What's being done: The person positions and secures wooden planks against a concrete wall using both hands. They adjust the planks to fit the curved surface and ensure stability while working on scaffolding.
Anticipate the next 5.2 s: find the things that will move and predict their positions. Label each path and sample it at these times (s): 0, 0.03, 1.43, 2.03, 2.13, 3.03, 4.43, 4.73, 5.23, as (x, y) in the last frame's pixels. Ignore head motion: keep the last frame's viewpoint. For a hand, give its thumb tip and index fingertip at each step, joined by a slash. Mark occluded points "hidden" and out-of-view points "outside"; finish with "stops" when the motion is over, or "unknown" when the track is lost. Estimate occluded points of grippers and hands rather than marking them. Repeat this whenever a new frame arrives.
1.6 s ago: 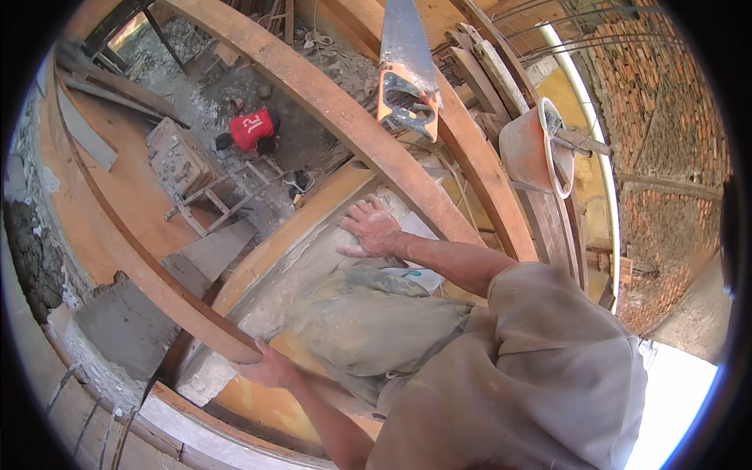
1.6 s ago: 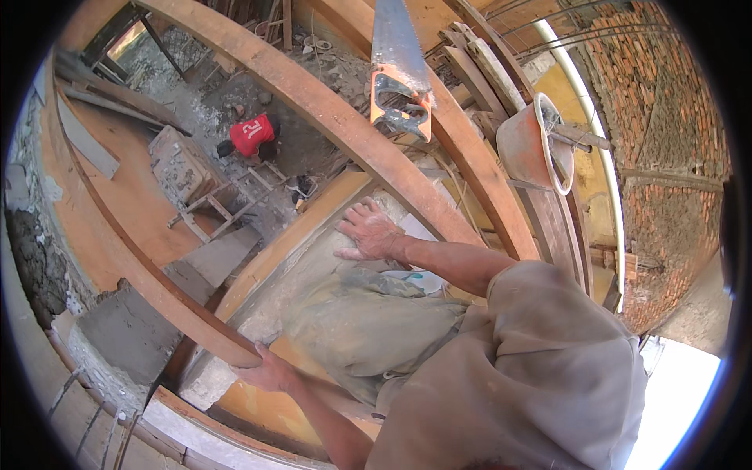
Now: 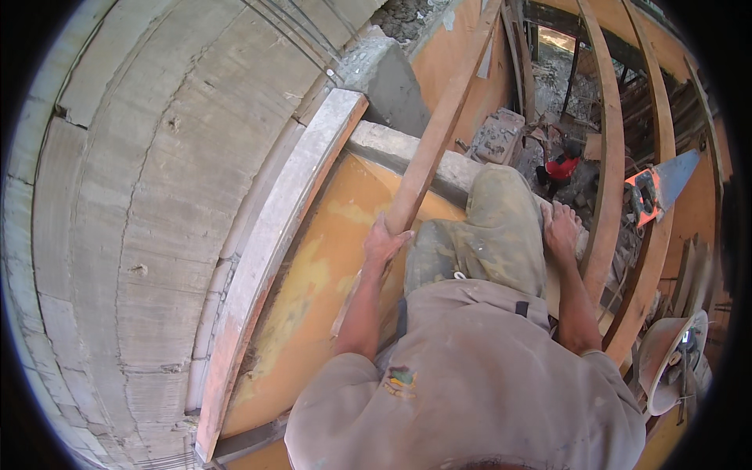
left hand: (412, 235)/(380, 213) (412, 235)/(380, 214) (408, 237)/(380, 218) (406, 240)/(383, 225) (403, 242)/(381, 228) (406, 235)/(381, 229) (396, 223)/(383, 228) (387, 231)/(381, 238) (382, 233)/(376, 244)
right hand: (545, 208)/(557, 204) (545, 208)/(557, 204) (542, 210)/(555, 211) (543, 204)/(552, 212) (542, 204)/(553, 212) (543, 209)/(553, 215) (525, 194)/(537, 206) (524, 204)/(534, 209) (522, 210)/(532, 212)

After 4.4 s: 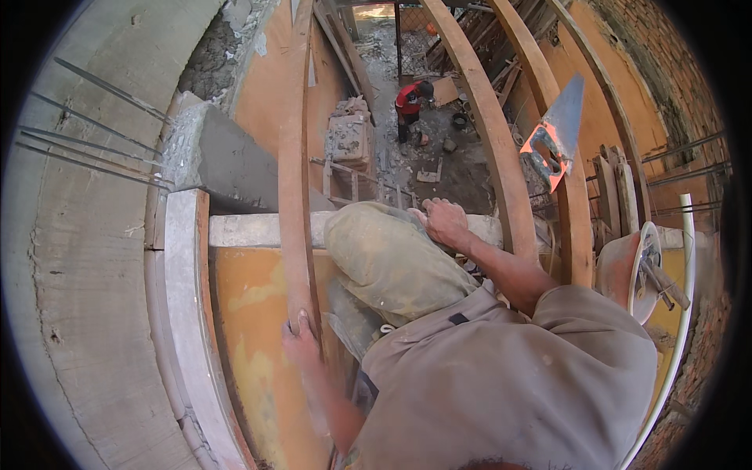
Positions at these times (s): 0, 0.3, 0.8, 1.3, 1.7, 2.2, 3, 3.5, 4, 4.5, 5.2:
long cement-stained whitish plank: (194, 341) (194, 341) (194, 341) (194, 341) (194, 341) (194, 341) (189, 328) (187, 353) (192, 361) (192, 353) (190, 324)
left hand: (302, 313)/(292, 321) (298, 326)/(298, 333) (295, 331)/(297, 339) (292, 327)/(298, 341) (296, 330)/(302, 345) (245, 318)/(252, 324) (184, 304)/(206, 295) (188, 301)/(204, 297) (182, 290)/(192, 286) (186, 268)/(196, 265) (184, 272)/(193, 267)
right hand: (412, 212)/(428, 212) (415, 222)/(427, 219) (417, 230)/(427, 224) (415, 229)/(426, 223) (421, 231)/(428, 222) (421, 222)/(424, 215) (324, 190)/(331, 175) (274, 208)/(278, 192) (272, 207)/(280, 190) (277, 204)/(283, 188) (269, 214)/(277, 199)

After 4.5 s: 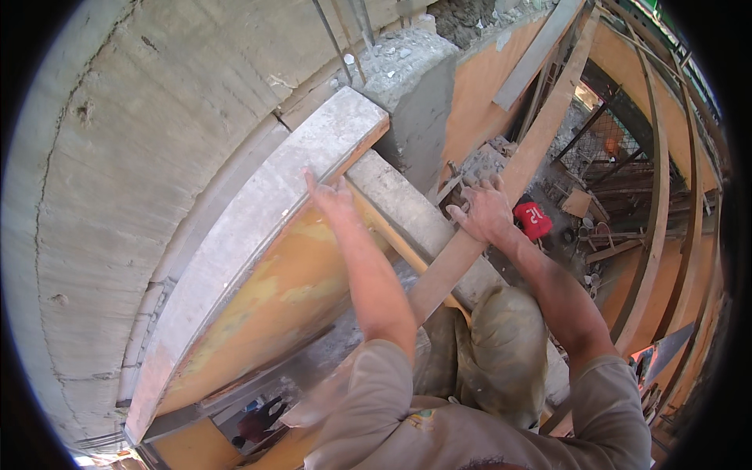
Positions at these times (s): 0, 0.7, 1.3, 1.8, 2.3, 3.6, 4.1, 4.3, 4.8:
long cement-stained whitish plank: (230, 249) (265, 216) (281, 195) (266, 212) (276, 199) (274, 195) (282, 194) (283, 202) (255, 224)
left hand: (303, 168)/(309, 169) (292, 165)/(301, 166) (285, 159)/(290, 163) (279, 168)/(290, 170) (290, 162)/(292, 171) (288, 161)/(287, 171) (296, 159)/(294, 170) (299, 160)/(299, 165) (309, 162)/(306, 172)
right hand: (454, 208)/(467, 197) (440, 209)/(454, 200) (433, 206)/(443, 197) (432, 206)/(441, 196) (440, 208)/(450, 199) (436, 206)/(445, 196) (440, 208)/(451, 202) (446, 205)/(455, 199) (450, 201)/(463, 193)

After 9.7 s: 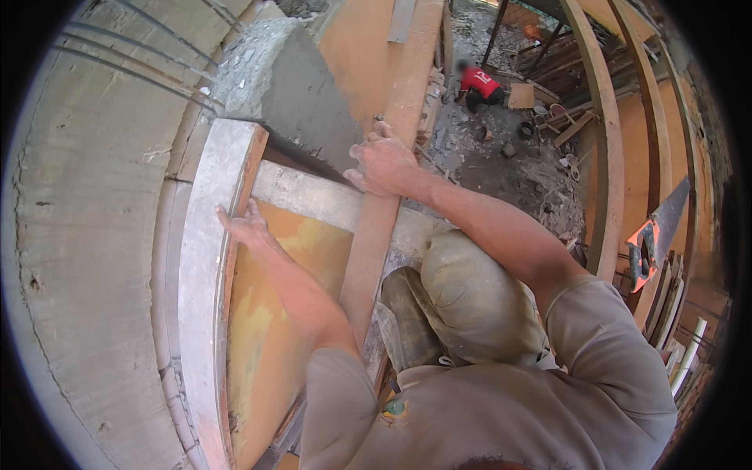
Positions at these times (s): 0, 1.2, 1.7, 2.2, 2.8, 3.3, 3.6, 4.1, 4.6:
long cement-stained whitish plank: (203, 273) (208, 267) (207, 267) (199, 254) (196, 254) (198, 254) (195, 257) (196, 256) (196, 265)
left hand: (214, 207)/(222, 206) (217, 204)/(224, 204) (217, 203)/(221, 204) (213, 206)/(219, 208) (207, 212)/(215, 212) (205, 214)/(214, 215) (202, 217)/(211, 216) stops
right hand: (351, 174)/(362, 160) (352, 177)/(364, 164) (353, 167)/(361, 156) (501, 183)/(504, 190) (494, 201)/(501, 204) (487, 197)/(494, 204) (481, 196)/(487, 205) (477, 194)/(482, 204) (462, 197)/(469, 205)

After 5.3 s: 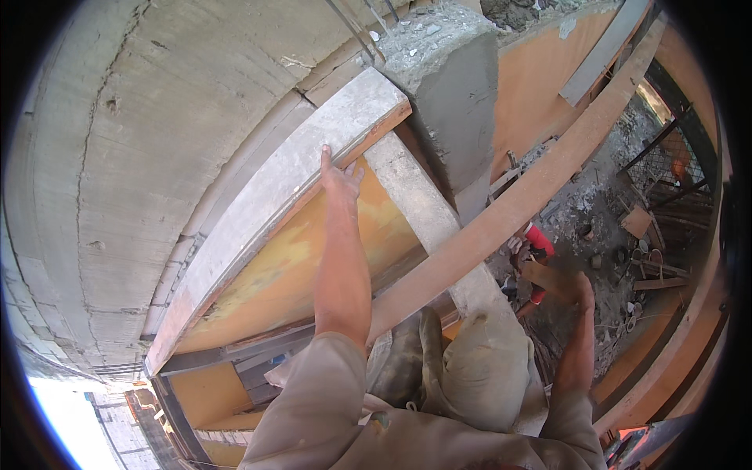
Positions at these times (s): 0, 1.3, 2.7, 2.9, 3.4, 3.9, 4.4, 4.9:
short wooden block: (550, 280) (424, 202) (405, 197) (406, 189) (388, 150) (390, 149) (395, 150) (389, 150)
left hand: (323, 148)/(328, 156) (339, 141)/(342, 147) (323, 147)/(327, 142) (318, 143)/(323, 139) (313, 138)/(319, 135) (324, 144)/(326, 140) (353, 148)/(328, 134) (344, 156)/(310, 125)
right hand: (563, 285)/(568, 285) (499, 218)/(497, 195) (466, 253)/(479, 202) (455, 238)/(468, 194) (400, 178)/(411, 148) (407, 180)/(413, 153) (410, 178)/(417, 151) (403, 177)/(415, 150)

